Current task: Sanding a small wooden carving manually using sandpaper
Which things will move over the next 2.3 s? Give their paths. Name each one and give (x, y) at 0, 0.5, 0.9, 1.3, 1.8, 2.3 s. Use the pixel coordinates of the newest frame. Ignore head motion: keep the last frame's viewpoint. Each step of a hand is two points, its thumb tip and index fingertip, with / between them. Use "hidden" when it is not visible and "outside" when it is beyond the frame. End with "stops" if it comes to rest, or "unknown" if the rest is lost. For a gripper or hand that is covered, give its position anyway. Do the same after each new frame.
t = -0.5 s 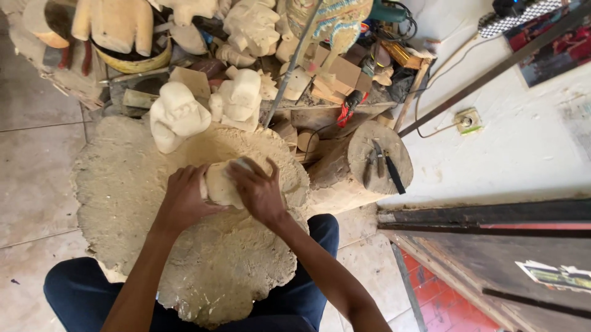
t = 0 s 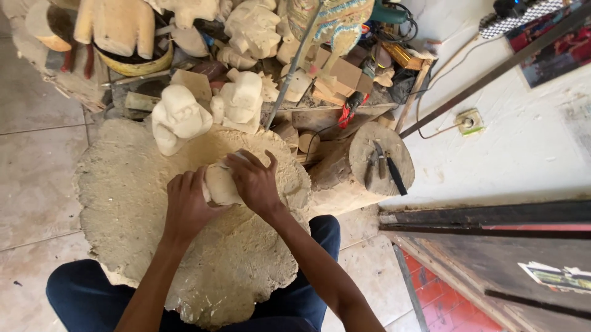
folded gray sandpaper: (235, 160) (230, 166) (228, 177) (238, 172) (232, 177) (252, 164)
left hand: (230, 208)/(206, 169) (229, 204)/(203, 167) (227, 204)/(199, 164) (214, 201)/(199, 162) (209, 200)/(197, 161) (211, 201)/(197, 170)
right hand: (234, 170)/(226, 163) (232, 185)/(221, 176) (232, 190)/(224, 182) (240, 188)/(230, 178) (234, 194)/(223, 185) (251, 176)/(244, 166)

